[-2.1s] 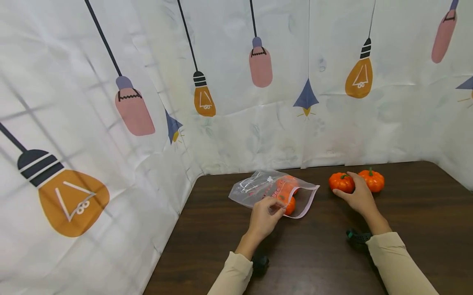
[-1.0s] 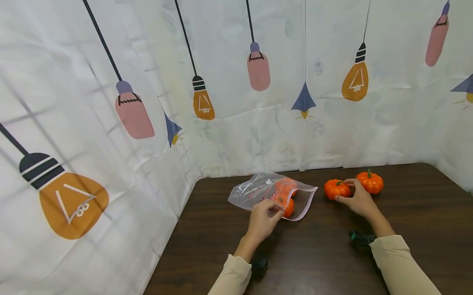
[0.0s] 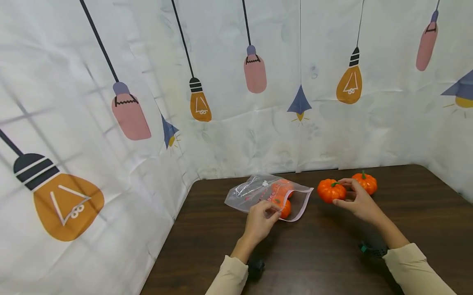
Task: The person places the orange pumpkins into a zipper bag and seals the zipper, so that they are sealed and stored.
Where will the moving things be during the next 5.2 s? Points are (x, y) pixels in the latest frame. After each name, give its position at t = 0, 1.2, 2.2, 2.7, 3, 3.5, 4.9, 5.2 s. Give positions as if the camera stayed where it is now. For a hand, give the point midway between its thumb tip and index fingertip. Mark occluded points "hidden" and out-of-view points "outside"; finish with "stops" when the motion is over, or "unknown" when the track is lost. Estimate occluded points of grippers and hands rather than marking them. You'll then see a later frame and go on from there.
small orange pumpkin: (331, 191) (323, 196) (316, 204) (310, 209) (308, 209) (304, 211) (298, 212) (297, 215)
right hand: (333, 192) (325, 197) (316, 205) (310, 209) (308, 210) (303, 211) (297, 213) (295, 215)

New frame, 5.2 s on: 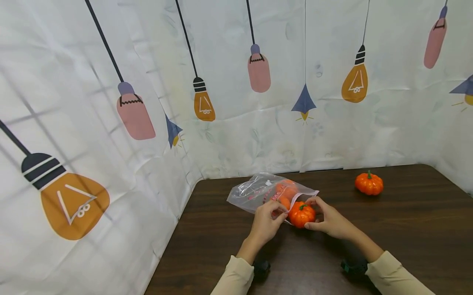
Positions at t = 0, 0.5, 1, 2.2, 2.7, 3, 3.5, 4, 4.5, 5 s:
small orange pumpkin: (302, 215) (299, 213) (295, 212) (290, 207) stops
right hand: (300, 215) (295, 213) (292, 213) (287, 212) (287, 212) (289, 212) (300, 205) (324, 191) (356, 183) (375, 186)

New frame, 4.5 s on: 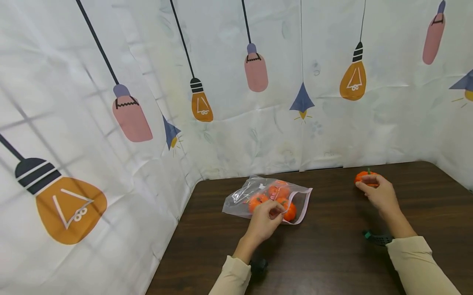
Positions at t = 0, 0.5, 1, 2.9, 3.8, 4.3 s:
right hand: (355, 181) (375, 184) (374, 184) (376, 186) (369, 185) (361, 181)

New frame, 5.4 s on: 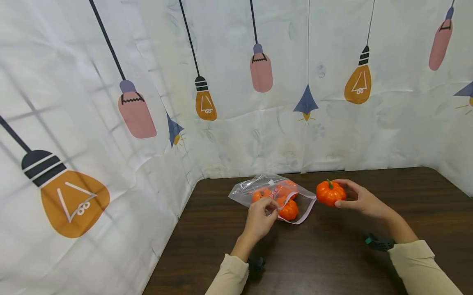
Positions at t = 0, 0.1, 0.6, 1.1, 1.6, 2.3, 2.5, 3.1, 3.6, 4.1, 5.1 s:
small orange pumpkin: (330, 193) (329, 195) (322, 202) (315, 210) (310, 214) (303, 213) (300, 213) (304, 207) (305, 206) (306, 205) (298, 203)
left hand: (272, 211) (272, 211) (272, 211) (272, 212) (273, 213) (275, 213) (276, 214) (275, 214) (280, 216) (283, 218) (286, 221)
right hand: (330, 194) (328, 195) (321, 202) (314, 210) (308, 213) (300, 214) (299, 213) (301, 207) (303, 206) (303, 206) (302, 213)

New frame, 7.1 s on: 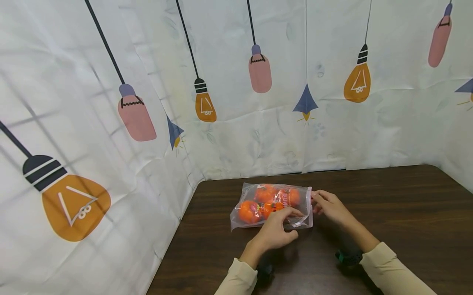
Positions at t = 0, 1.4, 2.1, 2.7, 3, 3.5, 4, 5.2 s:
left hand: (295, 227) (295, 237) (293, 232) (294, 229) (293, 227) (292, 223) (293, 221) (300, 227)
right hand: (305, 197) (308, 222) (298, 232) (297, 228) (297, 227) (297, 224) (304, 221) (306, 216)

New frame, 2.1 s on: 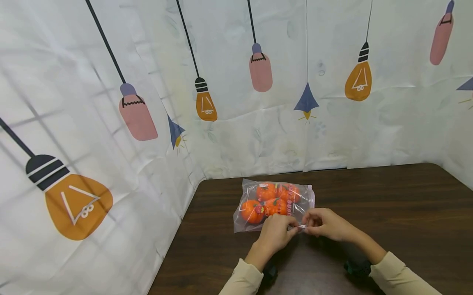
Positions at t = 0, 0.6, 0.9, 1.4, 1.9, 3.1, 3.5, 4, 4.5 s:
left hand: (294, 231) (295, 228) (295, 226) (293, 222) (294, 219) (301, 225) (303, 230) (308, 237) (308, 239)
right hand: (299, 231) (298, 227) (298, 226) (298, 223) (305, 220) (307, 215) (310, 214) stops

